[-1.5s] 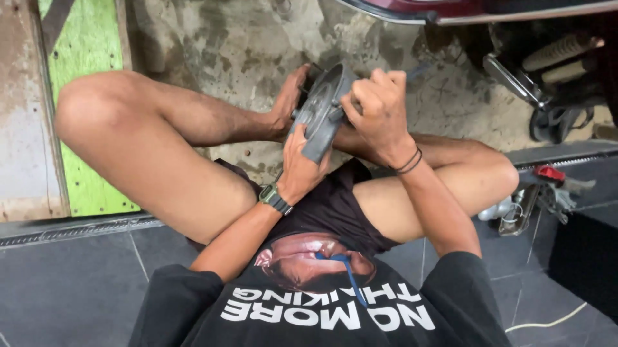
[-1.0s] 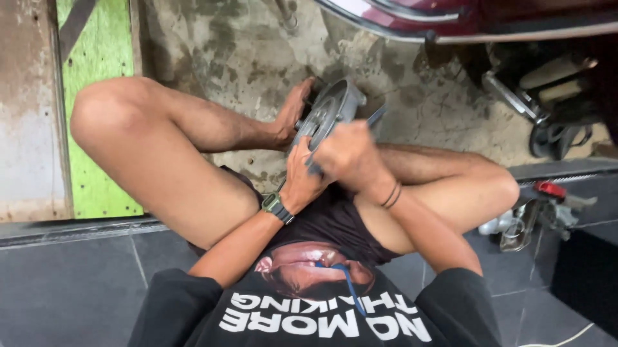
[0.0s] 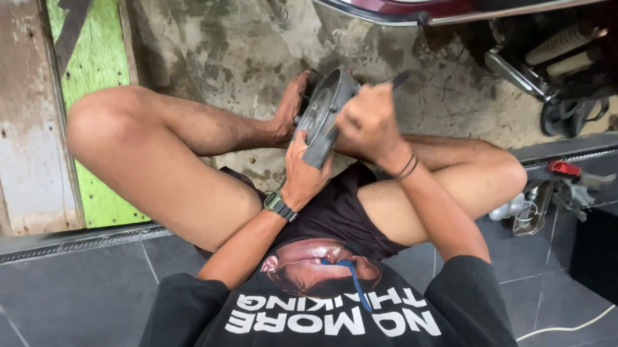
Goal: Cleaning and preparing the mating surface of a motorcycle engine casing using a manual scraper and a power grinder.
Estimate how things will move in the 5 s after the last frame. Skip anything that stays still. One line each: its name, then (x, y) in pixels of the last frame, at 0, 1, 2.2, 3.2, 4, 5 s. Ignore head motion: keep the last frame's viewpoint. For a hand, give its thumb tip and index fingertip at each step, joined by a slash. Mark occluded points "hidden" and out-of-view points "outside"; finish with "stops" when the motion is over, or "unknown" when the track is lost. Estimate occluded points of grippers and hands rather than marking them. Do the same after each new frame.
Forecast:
black-handled wire brush: (368, 104) (386, 92) (383, 93) (364, 110) (367, 104) (383, 91)
left hand: (335, 148)/(325, 139) (332, 146)/(326, 149) (332, 148)/(329, 153) (331, 151)/(322, 152) (329, 147)/(321, 142) (332, 148)/(324, 152)
right hand: (333, 106)/(352, 121) (356, 88)/(372, 111) (352, 87)/(370, 110) (323, 117)/(339, 133) (329, 110)/(347, 122) (342, 93)/(361, 108)

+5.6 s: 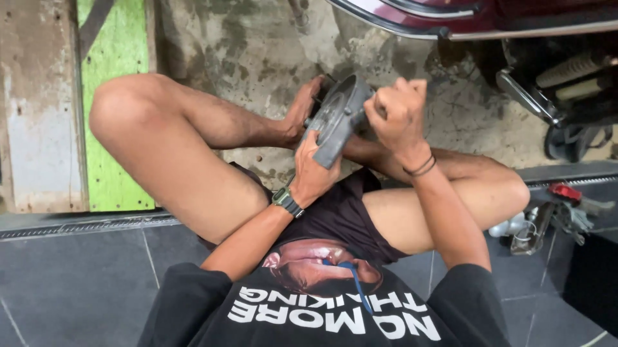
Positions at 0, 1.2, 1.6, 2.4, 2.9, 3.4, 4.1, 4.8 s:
black-handled wire brush: (396, 99) (392, 108) (404, 99) (386, 116) (383, 115) (398, 98) (385, 107) (355, 140)
left hand: (343, 149)/(335, 151) (342, 150)/(331, 145) (343, 147)/(336, 142) (347, 151)/(336, 139) (345, 149)/(335, 142) (344, 148)/(339, 151) (340, 153)/(333, 157) (344, 162)/(331, 155)
right hand: (368, 94)/(385, 114) (343, 115)/(370, 121) (363, 96)/(380, 110) (357, 113)/(368, 132) (349, 120)/(360, 133) (368, 91)/(384, 113) (334, 123)/(360, 128) (319, 150)/(339, 158)

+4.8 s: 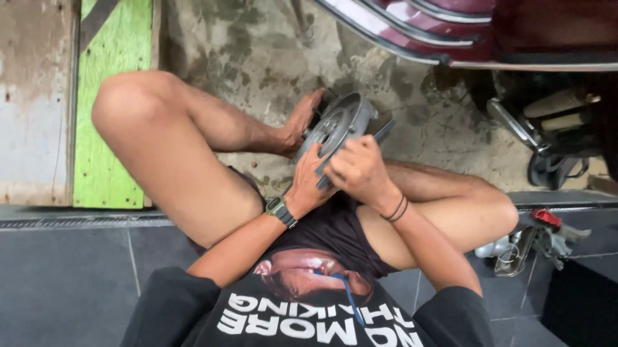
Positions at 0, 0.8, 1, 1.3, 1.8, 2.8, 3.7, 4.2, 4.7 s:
gray metal engine casing: (336, 127) (338, 126) (337, 125) (333, 124) (323, 119) (326, 119) (325, 126) (329, 124) (328, 129)
black-handled wire brush: (357, 154) (389, 141) (382, 143) (373, 140) (363, 126) (365, 131) (335, 165) (343, 165) (351, 159)
left hand: (343, 175)/(331, 167) (340, 156)/(331, 157) (336, 150)/(327, 154) (336, 149)/(321, 143) (332, 138)/(318, 118) (329, 140)/(323, 102) (338, 142)/(324, 105) (330, 149)/(319, 139) (325, 155)/(312, 144)
right hand: (322, 161)/(340, 171) (388, 145)/(378, 133) (377, 145)/(370, 135) (374, 146)/(366, 131) (370, 136)/(362, 135) (374, 140)/(372, 138) (337, 172)/(340, 173) (340, 168)/(340, 169) (350, 166)/(348, 167)

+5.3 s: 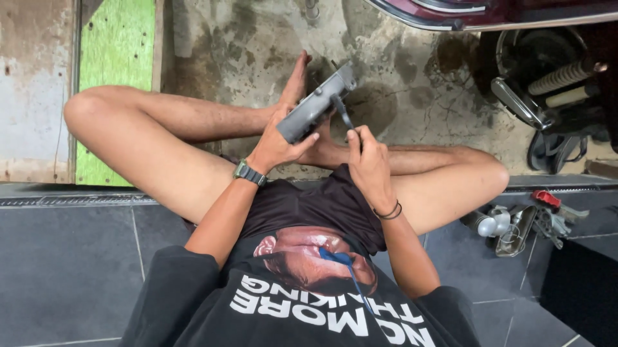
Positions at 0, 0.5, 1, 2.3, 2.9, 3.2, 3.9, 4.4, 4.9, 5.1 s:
black-handled wire brush: (347, 120) (354, 120) (351, 132) (348, 129) (355, 127) (376, 107) (356, 115) (352, 104) (354, 111) (351, 116)
left hand: (312, 137)/(302, 110) (314, 146)/(286, 111) (317, 144)/(302, 108) (317, 140)/(302, 131) (316, 141)/(300, 131) (317, 141)/(300, 134) (328, 132)/(312, 100) (329, 134)/(320, 118) (330, 135)/(317, 122) (329, 136)/(317, 127)
right hand: (351, 134)/(351, 141) (359, 131)/(357, 120) (351, 138)/(352, 125) (353, 139)/(351, 132) (357, 134)/(351, 126) (381, 109)/(377, 108) (364, 113)/(358, 90) (350, 101)/(350, 92) (346, 105)/(345, 100) (343, 114)/(344, 114)

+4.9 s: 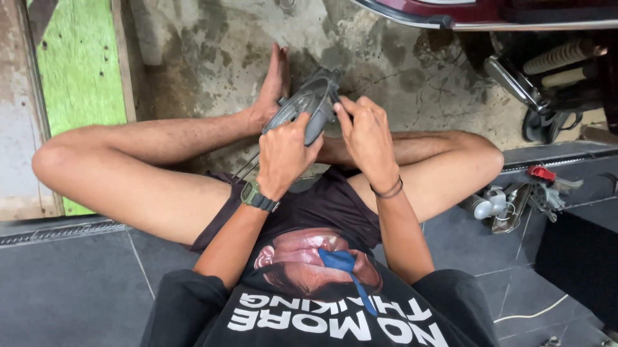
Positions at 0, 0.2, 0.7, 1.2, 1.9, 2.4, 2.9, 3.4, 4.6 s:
black-handled wire brush: (344, 111) (341, 118) (340, 107) (339, 132) (336, 118) (323, 115) (324, 125) (347, 121) (346, 98)
left hand: (320, 136)/(305, 123) (319, 138)/(305, 128) (319, 135)/(305, 126) (316, 142)/(303, 130) (311, 131)/(295, 120) (302, 129)/(287, 107) (307, 150)/(296, 134) (305, 147)/(296, 126) (307, 149)/(297, 144)
right hand: (334, 106)/(333, 98) (332, 117)/(334, 114) (336, 104)/(337, 97) (332, 127)/(337, 121) (333, 116)/(333, 104) (319, 114)/(319, 102) (315, 124)/(316, 116) (324, 113)/(329, 125) (316, 110)/(314, 106)

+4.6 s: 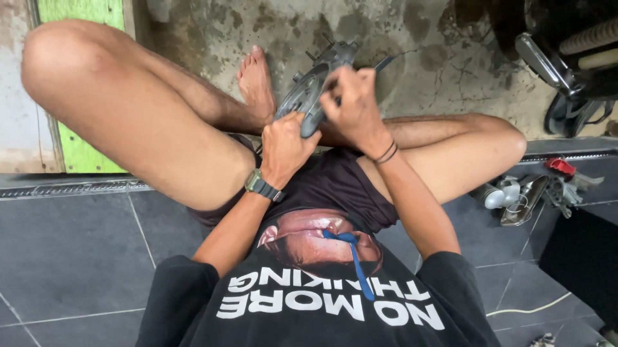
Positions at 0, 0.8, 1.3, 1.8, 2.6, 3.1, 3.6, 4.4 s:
black-handled wire brush: (358, 80) (365, 77) (374, 68) (374, 71) (351, 83) (345, 87) (348, 85) (368, 81)
right hand: (326, 91)/(324, 86) (338, 78)/(341, 70) (338, 74)/(344, 69) (339, 79)/(347, 69) (320, 94)/(331, 89) (317, 92)/(328, 94) (315, 93)/(326, 94) (342, 81)/(353, 85)

